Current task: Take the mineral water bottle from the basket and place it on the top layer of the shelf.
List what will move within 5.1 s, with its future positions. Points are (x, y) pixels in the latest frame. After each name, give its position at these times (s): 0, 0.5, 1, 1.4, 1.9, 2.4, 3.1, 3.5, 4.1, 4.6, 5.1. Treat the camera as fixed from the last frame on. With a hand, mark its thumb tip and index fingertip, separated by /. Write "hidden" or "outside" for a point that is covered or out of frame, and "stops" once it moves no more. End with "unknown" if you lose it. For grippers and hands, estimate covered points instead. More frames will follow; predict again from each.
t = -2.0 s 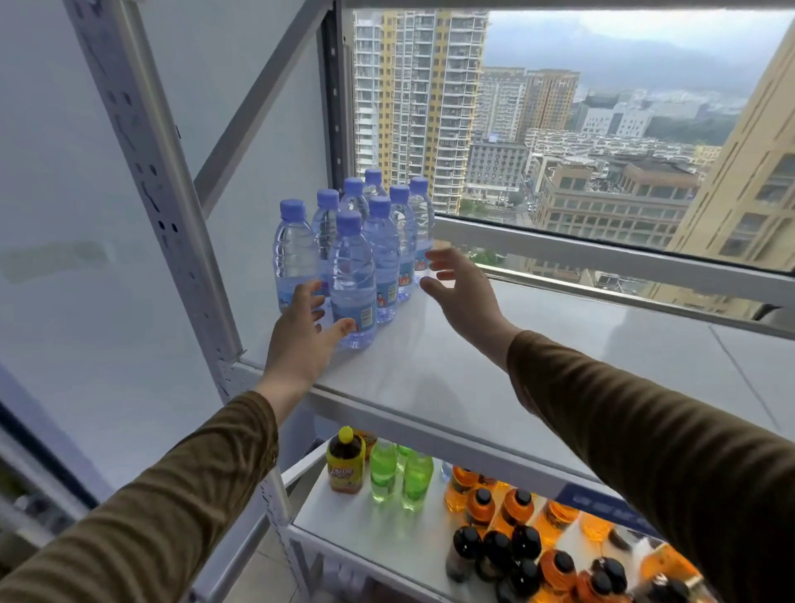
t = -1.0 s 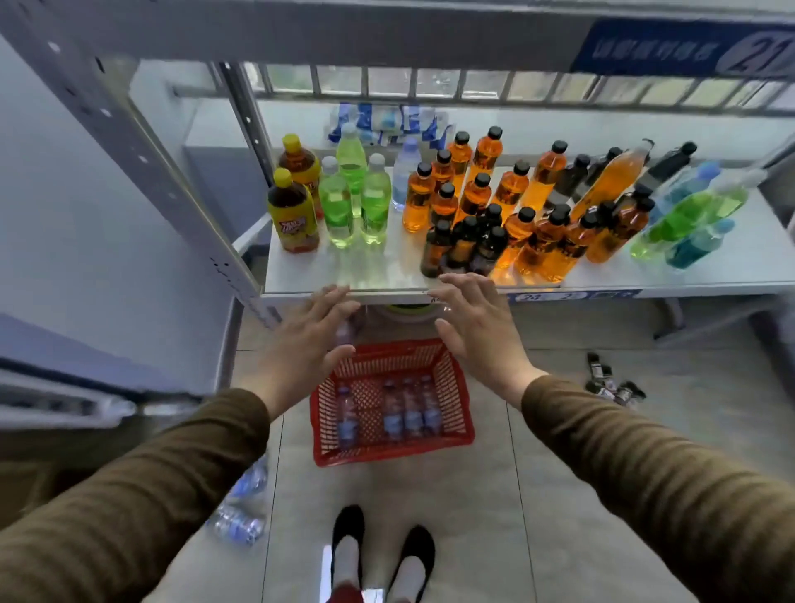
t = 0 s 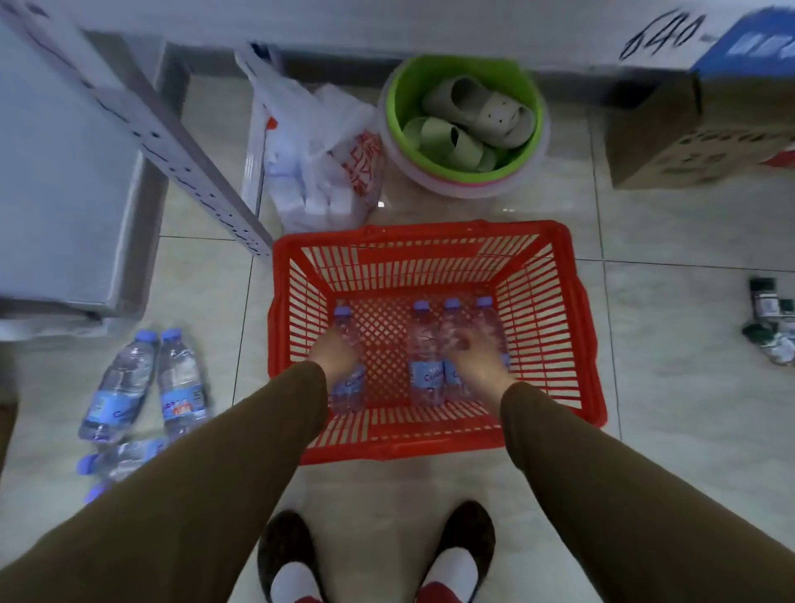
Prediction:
clear water bottle with blue cap: (347, 361) (363, 354) (373, 356) (376, 347) hidden hidden hidden hidden hidden hidden hidden
left hand: (355, 342)/(358, 347) (365, 342)/(358, 332) (389, 355)/(386, 341) (398, 343)/(393, 316) unknown
right hand: (449, 349)/(452, 335) (412, 325)/(415, 318) (394, 344)/(405, 336) (407, 335)/(425, 308) unknown

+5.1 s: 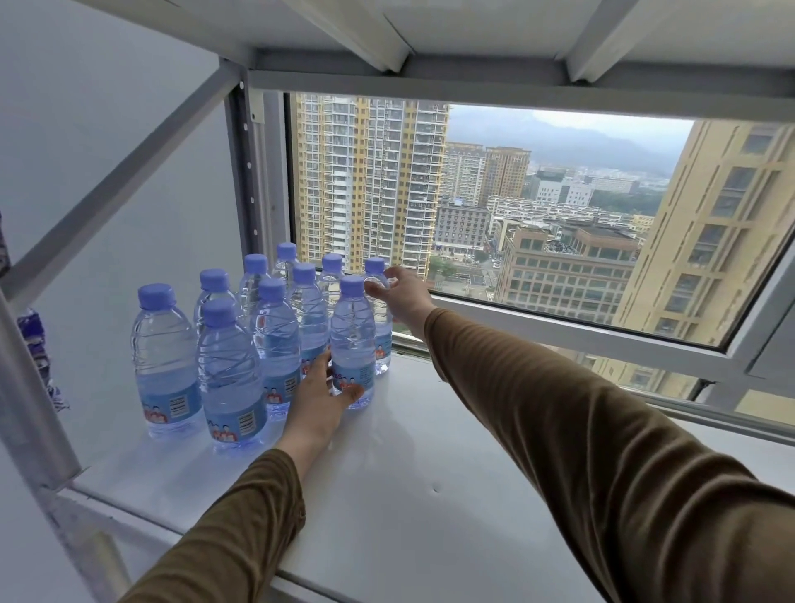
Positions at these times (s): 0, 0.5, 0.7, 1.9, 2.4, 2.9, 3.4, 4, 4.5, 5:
left hand: (363, 385)/(342, 350) (363, 389)/(344, 349) (360, 400)/(336, 354) outside outside outside outside outside outside outside
right hand: (360, 282)/(382, 276) (370, 289)/(387, 282) (388, 309)/(406, 298) outside outside outside outside outside outside outside

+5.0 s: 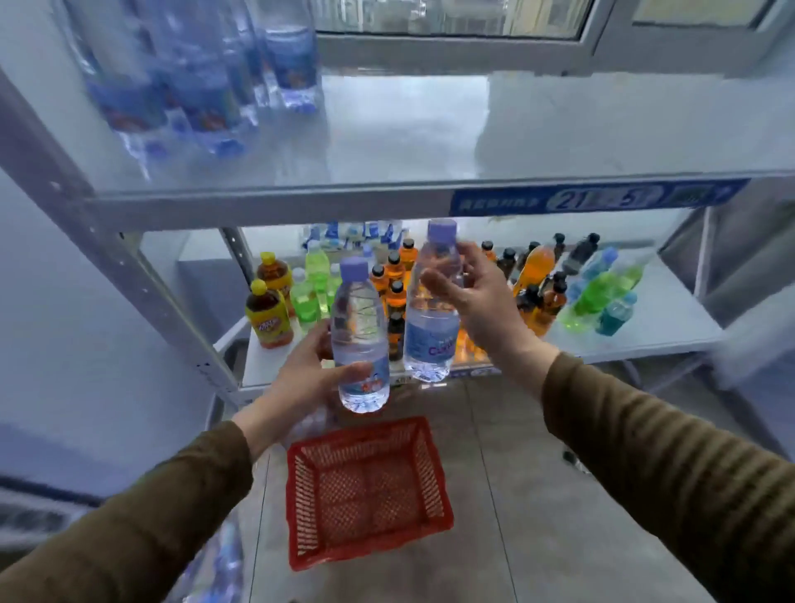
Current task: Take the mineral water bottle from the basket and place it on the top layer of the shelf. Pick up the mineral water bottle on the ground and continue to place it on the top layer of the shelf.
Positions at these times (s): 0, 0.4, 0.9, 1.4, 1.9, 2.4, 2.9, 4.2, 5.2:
clear water bottle with blue cap: (359, 336) (339, 166) (263, 93) (268, 80) (269, 73) (269, 66) stops
clear water bottle with blue cap: (434, 302) (456, 89) (330, 37) (299, 21) (300, 32) (292, 28) (289, 25) (292, 14) hidden
left hand: (375, 364)/(359, 330) (374, 213)/(339, 176) (295, 118)/(262, 92) (292, 107)/(262, 84) (293, 98)/(255, 81) (275, 96)/(257, 72) (268, 98)/(251, 74) (259, 238)/(232, 200) (111, 566)/(101, 526)
right hand: (420, 267)/(435, 245) (447, 61)/(434, 35) (326, 21)/outside (292, 9)/outside (279, 11)/outside (269, 5)/outside (274, 2)/outside (350, 216)/(344, 185) (231, 528)/(230, 496)

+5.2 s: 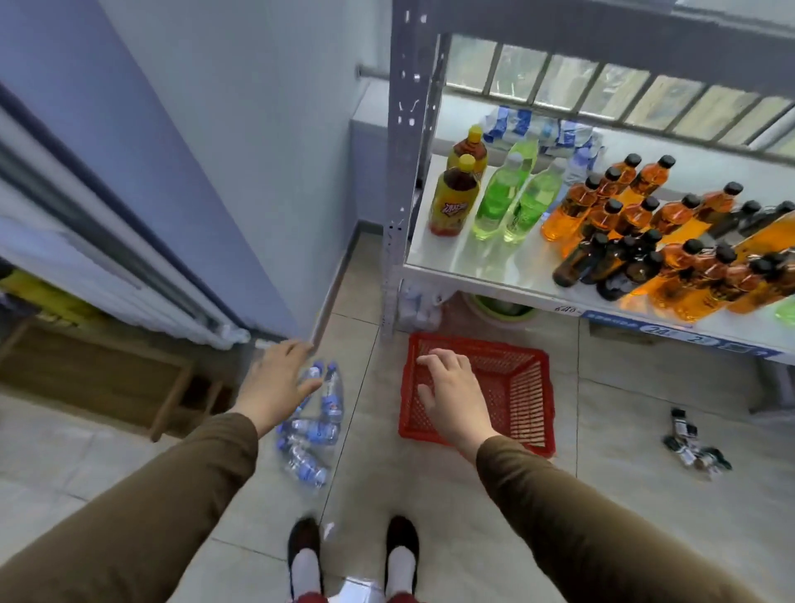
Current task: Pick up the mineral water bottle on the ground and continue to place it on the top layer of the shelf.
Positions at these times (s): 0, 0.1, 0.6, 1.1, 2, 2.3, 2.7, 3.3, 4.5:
clear water bottle with blue cap: (308, 380) (308, 380) (308, 380) (308, 380) (303, 386) (301, 361) (331, 251) outside outside
clear water bottle with blue cap: (332, 393) (332, 393) (332, 393) (332, 393) (338, 383) (344, 353) (404, 234) outside outside
left hand: (323, 380)/(312, 345) (303, 396)/(294, 365) (260, 407)/(261, 384) (290, 395)/(285, 379) (304, 402)/(300, 390) (300, 383)/(298, 366) (332, 298)/(327, 257) outside outside
right hand: (424, 389)/(421, 360) (410, 399)/(405, 373) (323, 400)/(335, 384) (328, 390)/(341, 384) (331, 372)/(341, 365) (336, 339)/(356, 325) (385, 202)/(429, 179) outside outside

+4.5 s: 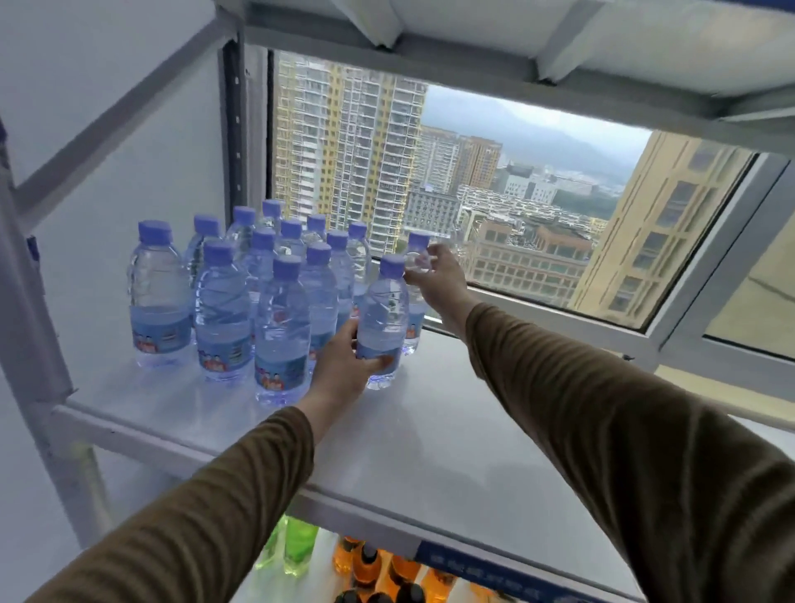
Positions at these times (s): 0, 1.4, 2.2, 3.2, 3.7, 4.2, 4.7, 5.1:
clear water bottle with blue cap: (383, 323) (386, 301) (390, 296) stops
clear water bottle with blue cap: (414, 293) (403, 282) (398, 261) stops
left hand: (398, 356)/(381, 325) (400, 331)/(376, 312) (394, 351)/(372, 319) (152, 596)/(178, 504) outside outside outside outside
right hand: (396, 274)/(418, 257) (389, 261)/(402, 251) (422, 286)/(431, 271) (204, 600)/(250, 517) outside outside outside outside

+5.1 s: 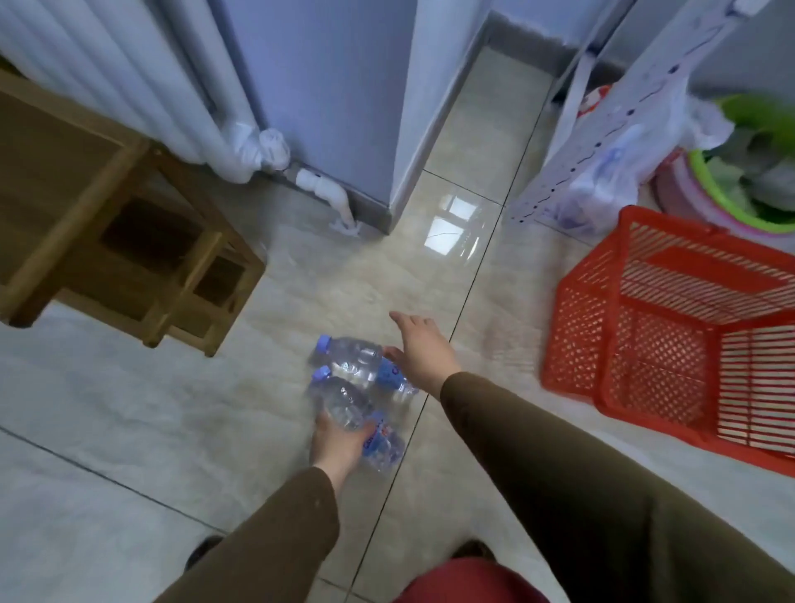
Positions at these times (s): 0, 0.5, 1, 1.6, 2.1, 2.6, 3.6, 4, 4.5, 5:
clear water bottle with blue cap: (358, 418) (358, 418) (439, 330) hidden hidden hidden hidden hidden hidden hidden
clear water bottle with blue cap: (366, 366) (364, 364) (519, 265) hidden hidden hidden hidden hidden hidden hidden
left hand: (379, 419)/(336, 410) (382, 407)/(360, 412) (459, 369)/(433, 339) unknown
right hand: (386, 346)/(395, 310) (337, 364)/(345, 343) (482, 238)/(508, 197) unknown

